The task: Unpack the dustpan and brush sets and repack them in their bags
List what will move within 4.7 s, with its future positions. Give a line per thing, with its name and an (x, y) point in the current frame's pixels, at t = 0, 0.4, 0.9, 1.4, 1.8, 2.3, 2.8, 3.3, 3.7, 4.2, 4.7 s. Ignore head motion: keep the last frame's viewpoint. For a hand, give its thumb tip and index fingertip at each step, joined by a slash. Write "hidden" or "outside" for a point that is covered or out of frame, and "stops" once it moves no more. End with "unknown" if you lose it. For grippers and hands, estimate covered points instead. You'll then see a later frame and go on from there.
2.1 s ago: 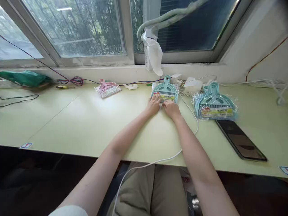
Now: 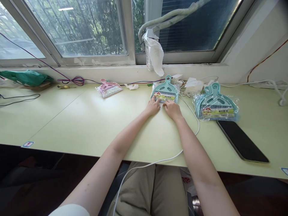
right hand: (165, 105)/(163, 106) (166, 105)/(163, 106) (166, 105)/(163, 106) (168, 104)/(165, 104) (171, 104)/(168, 100) stops

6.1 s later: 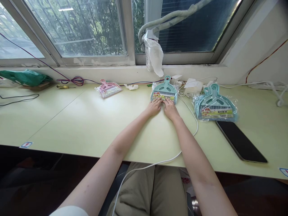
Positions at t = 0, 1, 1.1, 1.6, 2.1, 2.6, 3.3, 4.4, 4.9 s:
left hand: (159, 106)/(163, 101) (159, 106)/(163, 100) (159, 106)/(163, 100) (160, 106)/(163, 100) (160, 106)/(163, 99) (160, 106)/(162, 100) (158, 104)/(158, 97) (157, 104)/(156, 97) unknown
right hand: (166, 106)/(162, 101) (170, 105)/(172, 97) (170, 105)/(172, 97) (171, 105)/(172, 98) (169, 105)/(169, 98) (166, 106)/(163, 100) stops

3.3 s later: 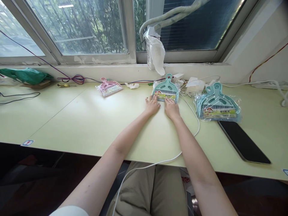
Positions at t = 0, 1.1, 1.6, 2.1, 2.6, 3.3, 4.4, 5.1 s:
pink dustpan: (109, 86) (109, 86) (109, 86) (109, 86) (109, 86) (108, 86) (130, 111) (127, 112)
pink brush with white bristles: (110, 88) (110, 88) (110, 88) (110, 88) (110, 88) (109, 87) (130, 111) (127, 112)
clear plastic bag: (110, 89) (110, 89) (110, 89) (110, 89) (110, 89) (108, 88) (130, 114) (127, 114)
yellow-green paper label: (111, 91) (111, 91) (111, 91) (111, 91) (111, 91) (111, 89) (131, 115) (128, 117)
right hand: (167, 105)/(164, 99) (167, 105)/(165, 100) (166, 105)/(163, 100) (165, 104)/(161, 104) (165, 107)/(163, 109) (164, 106)/(162, 109) (147, 115)/(139, 108) (143, 119)/(142, 116)

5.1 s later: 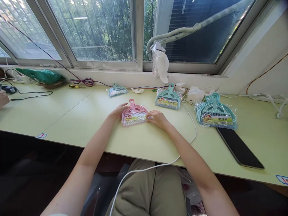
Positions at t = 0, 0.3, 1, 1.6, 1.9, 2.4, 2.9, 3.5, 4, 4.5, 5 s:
pink dustpan: (134, 113) (135, 111) (133, 104) (136, 104) (139, 103) (143, 106) (148, 104) (141, 116) (144, 116) (147, 110) (150, 106)
pink brush with white bristles: (134, 113) (135, 111) (134, 105) (137, 105) (140, 104) (144, 108) (149, 106) (143, 117) (145, 116) (148, 112) (151, 108)
clear plastic bag: (134, 115) (135, 114) (134, 107) (136, 107) (139, 107) (143, 109) (146, 108) (139, 117) (141, 116) (142, 111) (146, 106)
yellow-green paper label: (135, 118) (136, 116) (136, 110) (138, 110) (142, 111) (146, 110) (151, 108) (146, 114) (148, 114) (153, 109) (155, 106)
left hand: (131, 107)/(129, 103) (131, 108)/(130, 100) (128, 102)/(125, 97) (130, 101)/(130, 97) (131, 103)/(133, 98) (132, 102)/(134, 100) (132, 105)/(133, 107) (128, 99)/(127, 97) (132, 105)/(131, 107) (133, 107)/(135, 109) (132, 109)/(132, 108)
right hand: (147, 121)/(146, 118) (150, 117)/(149, 118) (145, 118)/(143, 115) (145, 114)/(145, 113) (147, 112)/(148, 111) (150, 110)/(151, 109) (154, 108)/(156, 107) (148, 111)/(149, 109) (150, 112)/(151, 109) (155, 107)/(157, 105) (158, 105)/(161, 103)

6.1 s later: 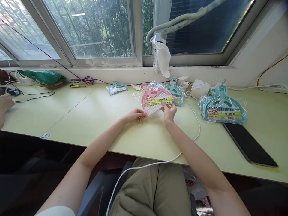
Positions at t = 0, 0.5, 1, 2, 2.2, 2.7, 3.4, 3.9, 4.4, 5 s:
pink dustpan: (156, 98) (157, 98) (155, 101) (148, 103) (148, 102) (141, 103) (145, 108) (147, 107) (145, 108) (137, 115)
pink brush with white bristles: (156, 100) (157, 100) (155, 102) (149, 105) (149, 104) (142, 104) (148, 108) (150, 106) (150, 107) (167, 122)
clear plastic bag: (152, 98) (152, 98) (147, 100) (121, 97) (115, 96) stops
yellow-green paper label: (159, 101) (160, 101) (159, 103) (154, 104) (154, 102) (148, 110) (150, 126) stops
left hand: (148, 114)/(146, 118) (147, 115)/(146, 116) (144, 112)/(143, 112) unknown
right hand: (163, 99)/(166, 98) (164, 99)/(166, 99) (163, 101)/(165, 100) (158, 103)/(160, 101) (158, 102)/(161, 100) (152, 107)/(153, 105) (145, 110)/(145, 106) (146, 110)/(146, 108) (147, 110)/(148, 109) (160, 112)/(165, 115)

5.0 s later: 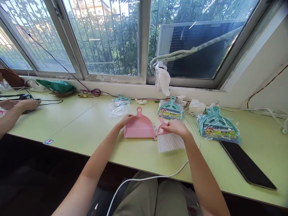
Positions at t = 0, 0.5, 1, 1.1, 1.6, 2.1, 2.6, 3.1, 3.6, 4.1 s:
pink dustpan: (140, 127) (142, 130) (143, 130) (143, 130) (143, 130) (143, 130) (143, 130) (140, 130) (146, 131) (148, 133)
pink brush with white bristles: (168, 136) (170, 137) (170, 134) (170, 134) (170, 134) (169, 134) (168, 130) (153, 130) (147, 131) (148, 132)
left hand: (137, 116)/(135, 119) (138, 118)/(138, 118) (136, 117)/(137, 117) (135, 117)/(136, 117) (134, 118)/(136, 116) (134, 118)/(136, 117) (137, 118)/(138, 116) (142, 122)/(141, 123) (149, 122)/(145, 123) (148, 123)/(146, 127)
right hand: (161, 125)/(166, 129) (166, 129)/(171, 128) (170, 122)/(172, 124) (172, 120)/(172, 123) (172, 123)/(173, 124) (165, 129)/(169, 128) (164, 124)/(168, 126) (154, 123)/(157, 125) (148, 125)/(150, 125) (150, 124)/(150, 123)

